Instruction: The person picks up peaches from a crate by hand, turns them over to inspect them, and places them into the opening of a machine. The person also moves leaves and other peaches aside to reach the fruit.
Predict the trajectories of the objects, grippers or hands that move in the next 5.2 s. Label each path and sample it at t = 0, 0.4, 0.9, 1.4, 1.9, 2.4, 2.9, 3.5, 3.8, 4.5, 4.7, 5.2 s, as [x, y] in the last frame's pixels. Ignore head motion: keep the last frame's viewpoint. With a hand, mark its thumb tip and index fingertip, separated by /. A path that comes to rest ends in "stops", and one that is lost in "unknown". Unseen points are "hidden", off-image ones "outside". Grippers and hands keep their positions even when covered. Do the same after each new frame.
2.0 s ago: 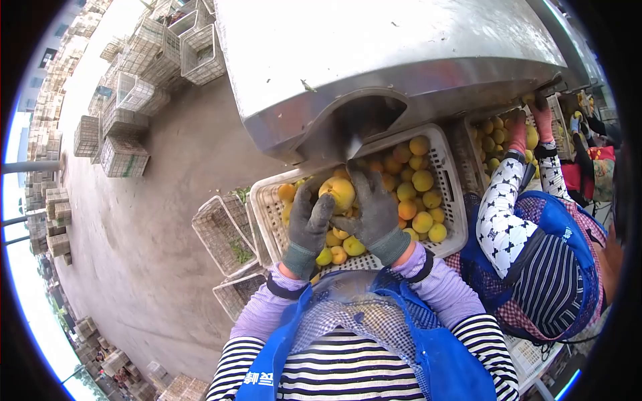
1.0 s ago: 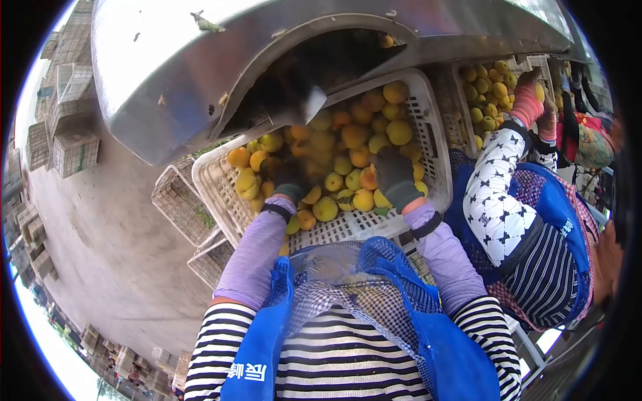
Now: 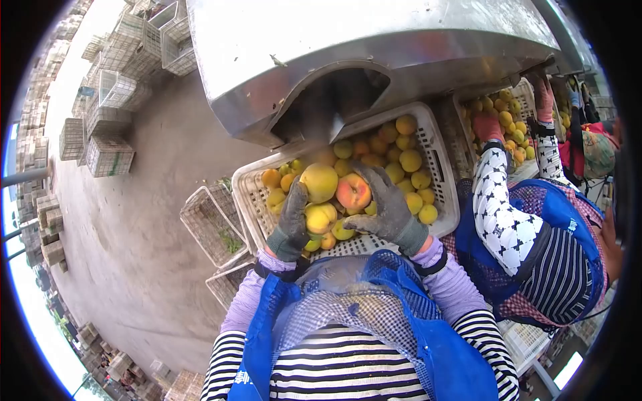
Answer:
red-blushed peach: [353, 191] [323, 125] hidden hidden hidden hidden hidden hidden hidden hidden hidden hidden
yellow peach: [319, 182] [282, 164] [289, 168] [315, 140] hidden hidden hidden hidden hidden hidden hidden hidden
yellow peach: [320, 218] [294, 202] [291, 207] [305, 194] [297, 187] [312, 177] [315, 123] hidden hidden hidden hidden hidden
orange-yellow peach: hidden hidden hidden hidden hidden hidden hidden hidden hidden [356, 179] [333, 142] hidden
yellow peach with a leaf: hidden hidden hidden hidden hidden hidden hidden hidden hidden [308, 180] [291, 176] [292, 176]
pink-blushed yellow peach: hidden hidden hidden hidden hidden hidden hidden hidden hidden [321, 218] [311, 217] [307, 220]
left hand: [297, 180]/[329, 173] [257, 176]/[297, 162] [283, 182]/[280, 151] [278, 158]/[306, 150] [288, 171]/[294, 152] [294, 175]/[308, 151] [268, 189]/[265, 175] [297, 189]/[285, 174] [298, 193]/[288, 175] [303, 198]/[307, 166] [288, 193]/[299, 168] [295, 194]/[285, 162]
right hand: [349, 212]/[357, 166] [314, 140]/[333, 108] [306, 125]/[318, 94] [307, 165]/[327, 116] [307, 116]/[324, 82] [299, 208]/[320, 149] [305, 141]/[323, 106] [377, 168]/[379, 156] [366, 177]/[370, 156] [343, 206]/[366, 150] [323, 169]/[350, 126] [301, 126]/[318, 96]

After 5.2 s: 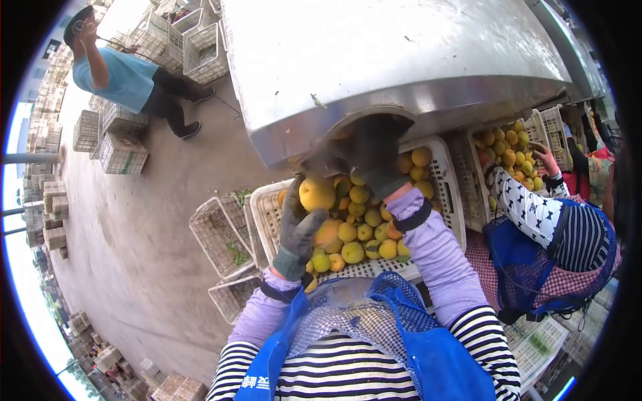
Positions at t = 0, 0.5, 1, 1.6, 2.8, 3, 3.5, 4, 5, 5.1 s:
yellow peach with a leaf: [317, 193] [344, 177] hidden hidden hidden hidden hidden hidden hidden hidden
pink-blushed yellow peach: [328, 234] [339, 234] [325, 218] [347, 193] hidden hidden hidden hidden hidden hidden
orange-yellow peach: hidden hidden hidden hidden hidden [375, 215] [361, 187] [340, 131] hidden hidden
yellow peach: hidden hidden hidden hidden hidden [351, 238] [328, 211] [319, 195] hidden hidden
left hand: [320, 209]/[310, 181] [328, 207]/[328, 173] [296, 183]/[318, 172] [337, 198]/[341, 183] [359, 231]/[358, 223] [353, 228]/[358, 213] [339, 202]/[335, 182] [316, 203]/[315, 177] [360, 238]/[353, 226] [364, 254]/[357, 239]
right hand: [328, 149]/[345, 123] [336, 201]/[356, 159] [328, 142]/[346, 119] [340, 216]/[357, 170] [386, 232]/[395, 217] [372, 232]/[378, 202] [351, 207]/[374, 162] [327, 147]/[345, 114] [365, 192]/[371, 181] [378, 230]/[382, 220]

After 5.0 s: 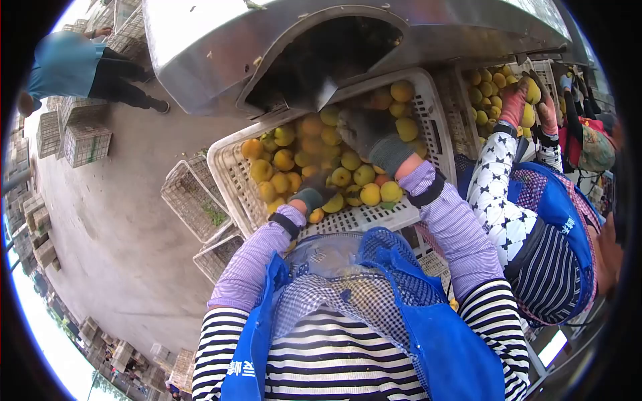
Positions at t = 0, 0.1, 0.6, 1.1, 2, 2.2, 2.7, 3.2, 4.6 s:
yellow peach with a leaf: hidden hidden [329, 185] [295, 107] hidden hidden hidden hidden hidden
yellow-green peach: hidden hidden [308, 209] [291, 167] [300, 159] [309, 115] hidden hidden hidden
left hand: [336, 186]/[328, 173] [342, 203]/[334, 186] [312, 181]/[326, 175] [287, 145]/[287, 114] [287, 154]/[303, 130] [266, 143]/[295, 123] [337, 183]/[332, 165] [358, 200]/[362, 192] [281, 158]/[279, 130]
right hand: [337, 135]/[344, 122] [357, 176]/[360, 165] [339, 205]/[324, 166] [288, 137]/[316, 80] [294, 189]/[315, 120] [294, 141]/[329, 84] [338, 127]/[346, 116] [379, 191]/[372, 170] [289, 86]/[312, 52]

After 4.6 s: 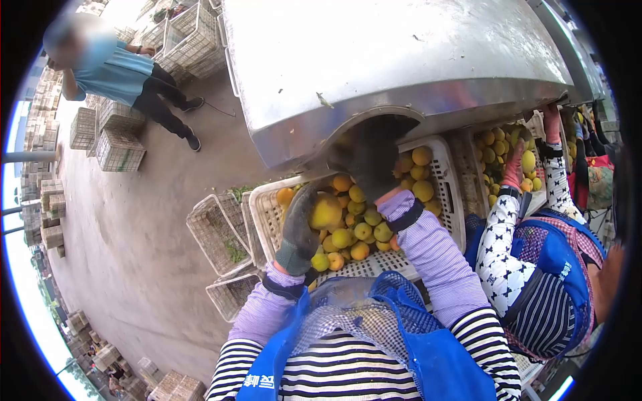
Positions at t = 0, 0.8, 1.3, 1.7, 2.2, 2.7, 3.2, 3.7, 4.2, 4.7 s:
golden yellow peach: [324, 211] [342, 196] hidden hidden hidden hidden hidden hidden hidden hidden
golden yellow peach: hidden hidden hidden hidden [342, 210] [358, 184] hidden hidden hidden hidden
pink-blushed yellow peach: hidden hidden hidden hidden [336, 239] [333, 227] [317, 219] [335, 187] hidden hidden
left hand: [318, 208]/[319, 185] [328, 202]/[330, 173] [333, 224]/[327, 213] [349, 233]/[347, 228] [336, 217]/[341, 202] [331, 211]/[331, 188] [321, 214]/[318, 188] [314, 194]/[326, 180] [336, 197]/[330, 191] [351, 197]/[343, 186]
right hand: [330, 151]/[350, 125] [333, 218]/[356, 168] [332, 152]/[354, 131] [351, 197]/[354, 193] [349, 229]/[349, 194] [345, 208]/[373, 165] [318, 158]/[343, 129] [325, 205]/[351, 164] [358, 163]/[368, 152] [351, 185]/[360, 165]

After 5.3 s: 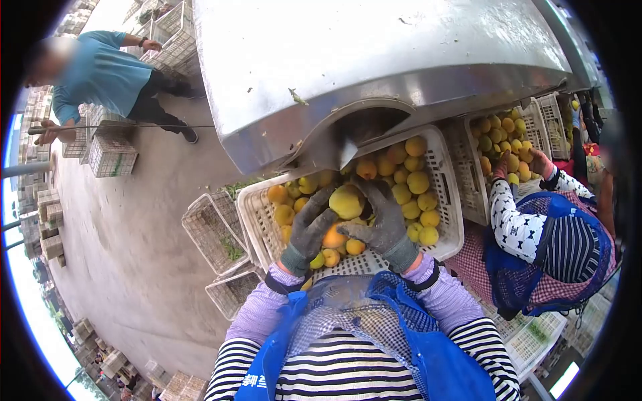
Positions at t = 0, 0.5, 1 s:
yellow-green peach: [347, 202] [333, 148] hidden
orange peach: [334, 235] [322, 215] [317, 194]
left hand: [333, 211]/[337, 189] [322, 203]/[313, 173] [318, 203]/[312, 177]
right hand: [343, 226]/[355, 179] [326, 161]/[343, 136] [313, 146]/[330, 116]

